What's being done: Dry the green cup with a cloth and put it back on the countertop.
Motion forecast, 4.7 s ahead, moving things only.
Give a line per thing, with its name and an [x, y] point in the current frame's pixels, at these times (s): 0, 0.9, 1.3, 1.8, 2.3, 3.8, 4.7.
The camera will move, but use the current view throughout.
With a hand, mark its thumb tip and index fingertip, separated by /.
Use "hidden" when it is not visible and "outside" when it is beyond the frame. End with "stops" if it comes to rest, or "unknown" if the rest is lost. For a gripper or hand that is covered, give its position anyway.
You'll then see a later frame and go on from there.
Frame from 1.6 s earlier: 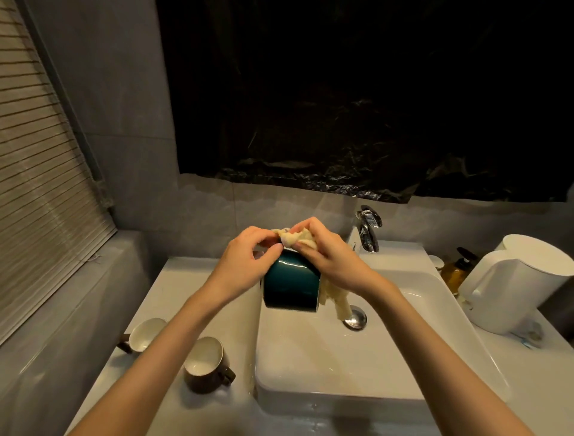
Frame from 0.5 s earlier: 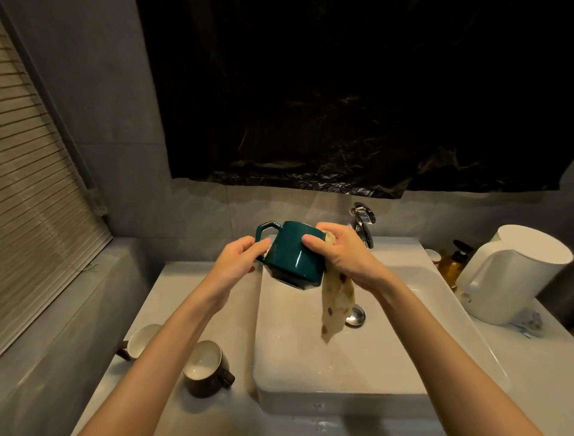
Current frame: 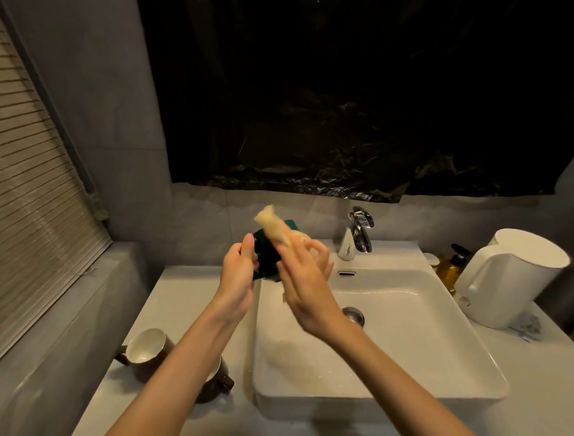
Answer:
green cup: [269, 250] [265, 229] [278, 242] [362, 251] [458, 298] [190, 289] [184, 295]
yellow spotted cloth: [285, 236] [272, 294] [285, 293] [408, 306] [539, 426] hidden hidden
left hand: [251, 236]/[263, 245] [234, 230]/[244, 240] [256, 243]/[258, 251] [341, 241]/[342, 256] [443, 282]/[448, 289] [163, 285]/[164, 277] [163, 297]/[164, 292]
right hand: [279, 259]/[267, 234] [290, 227]/[276, 228] [304, 237]/[283, 242] [432, 265]/[422, 253] [540, 375]/[536, 345] [168, 302]/[189, 265] [167, 304]/[185, 275]

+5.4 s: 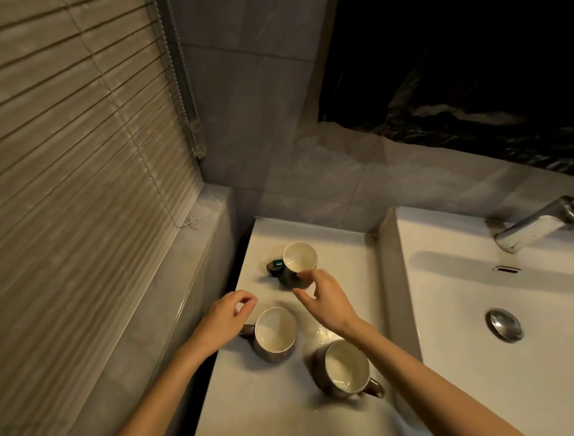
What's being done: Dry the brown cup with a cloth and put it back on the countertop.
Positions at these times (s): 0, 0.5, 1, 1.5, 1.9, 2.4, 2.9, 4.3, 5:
yellow spotted cloth: hidden hidden outside outside outside outside outside [539, 325] [546, 328]
brown cup: [274, 333] [279, 330] [441, 296] outside outside outside outside outside outside
left hand: [253, 300]/[257, 300] [255, 333]/[254, 342] [432, 322]/[417, 317] [528, 353]/[560, 359] outside outside outside [559, 283]/outside [558, 285]/[566, 330]
right hand: [293, 288]/[297, 272] [297, 309]/[298, 315] [458, 301]/[461, 243] outside outside outside outside [573, 368]/outside outside

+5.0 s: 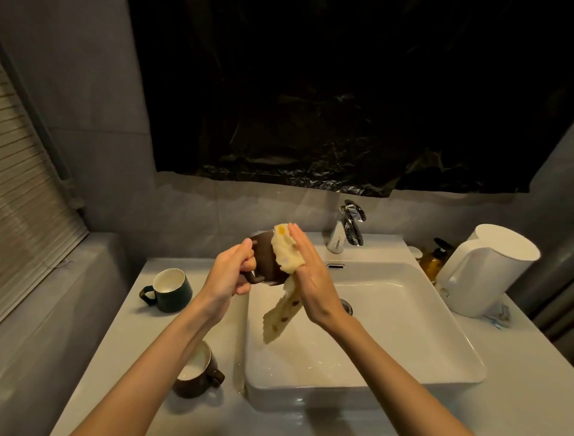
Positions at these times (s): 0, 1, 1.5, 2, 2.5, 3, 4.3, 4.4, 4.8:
yellow spotted cloth: [285, 279] [319, 250] [323, 298] [312, 307] [302, 235] [292, 272] [275, 264] [277, 269] [271, 254]
brown cup: [267, 257] [276, 244] [290, 240] [294, 246] [276, 253] [268, 255] [262, 247] [261, 249] [256, 239]
left hand: [250, 240]/[247, 262] [244, 224]/[237, 246] [253, 229]/[253, 222] [293, 283]/[280, 221] [275, 281]/[272, 227] [265, 289]/[275, 238] [274, 275]/[253, 223] [273, 278]/[253, 225] [273, 271]/[247, 216]
right hand: [297, 260]/[291, 225] [291, 285]/[300, 206] [283, 272]/[299, 212] [296, 283]/[298, 214] [314, 219]/[308, 193] [288, 240]/[293, 242] [284, 243]/[280, 250] [281, 240]/[281, 248] [279, 232]/[276, 238]

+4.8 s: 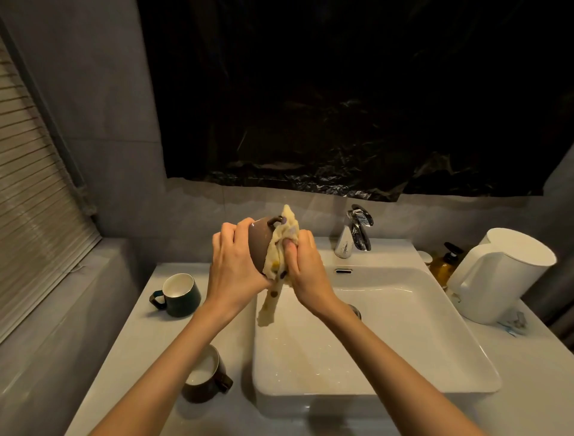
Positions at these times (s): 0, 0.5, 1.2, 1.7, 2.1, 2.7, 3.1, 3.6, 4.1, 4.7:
yellow spotted cloth: [278, 259] [312, 258] [286, 293] [305, 281] [314, 307] [327, 305] [321, 304] [310, 306] [318, 295] [294, 286]
brown cup: [263, 245] [270, 245] [273, 242] [272, 240] [282, 247] [298, 248] [289, 249] [280, 256] [286, 249] [281, 229]
left hand: [280, 276]/[254, 222] [281, 275]/[257, 224] [292, 271]/[262, 219] [288, 267]/[261, 218] [285, 283]/[270, 217] [292, 251]/[277, 229] [258, 229]/[267, 243] [263, 232]/[269, 249] [251, 224]/[247, 246] [243, 222]/[252, 235]
right hand: [285, 237]/[283, 244] [312, 239]/[299, 233] [283, 242]/[285, 232] [316, 243]/[303, 237] [311, 228]/[281, 243] [292, 243]/[292, 252] [290, 244]/[302, 233] [280, 233]/[278, 215] [310, 214]/[299, 192] [316, 220]/[314, 204]

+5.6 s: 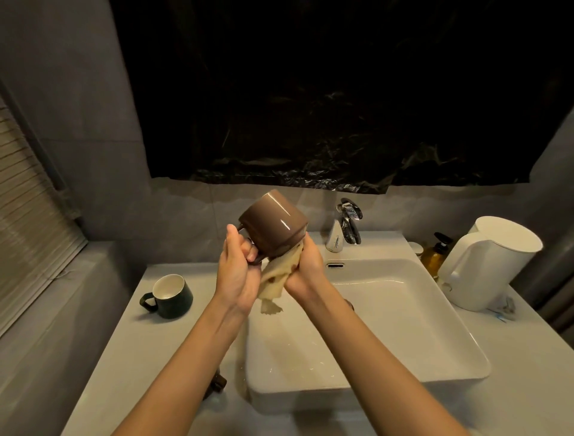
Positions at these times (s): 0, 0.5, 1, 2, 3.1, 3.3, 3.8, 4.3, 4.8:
yellow spotted cloth: [279, 274] [300, 276] [293, 293] [297, 235] [286, 240] [298, 252] [336, 269] [538, 283] [538, 359]
brown cup: [274, 224] [261, 229] [269, 226] [280, 262] [285, 273] [282, 266] [316, 266] [438, 289] [479, 304]
left hand: [231, 226]/[242, 243] [231, 229]/[243, 243] [231, 223]/[241, 240] [267, 250]/[269, 269] [274, 261]/[269, 275] [274, 255]/[266, 271] [326, 272]/[306, 285] [417, 272]/[425, 285] [457, 283]/[459, 295]
right hand: [294, 228]/[271, 228] [297, 233]/[284, 239] [301, 236]/[300, 223] [294, 239]/[301, 211] [289, 255]/[287, 249] [300, 254]/[296, 246] [339, 254]/[331, 258] outside [551, 343]/[548, 338]

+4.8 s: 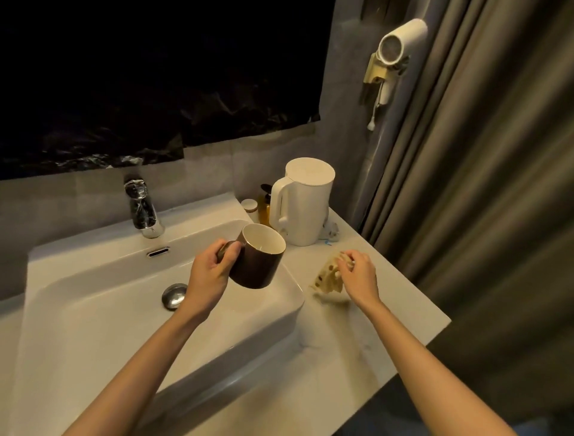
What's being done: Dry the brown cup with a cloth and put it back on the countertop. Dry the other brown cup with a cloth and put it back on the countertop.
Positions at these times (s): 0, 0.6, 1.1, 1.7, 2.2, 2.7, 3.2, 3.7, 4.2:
yellow spotted cloth: [331, 276] [325, 300] stops
brown cup: [257, 256] [231, 266] outside outside outside outside outside stops
left hand: [238, 242]/[245, 252] [204, 248]/[216, 257] outside outside outside outside outside outside outside
right hand: [340, 258]/[339, 255] [230, 288]/[234, 228] outside/[6, 283] outside outside outside outside outside outside

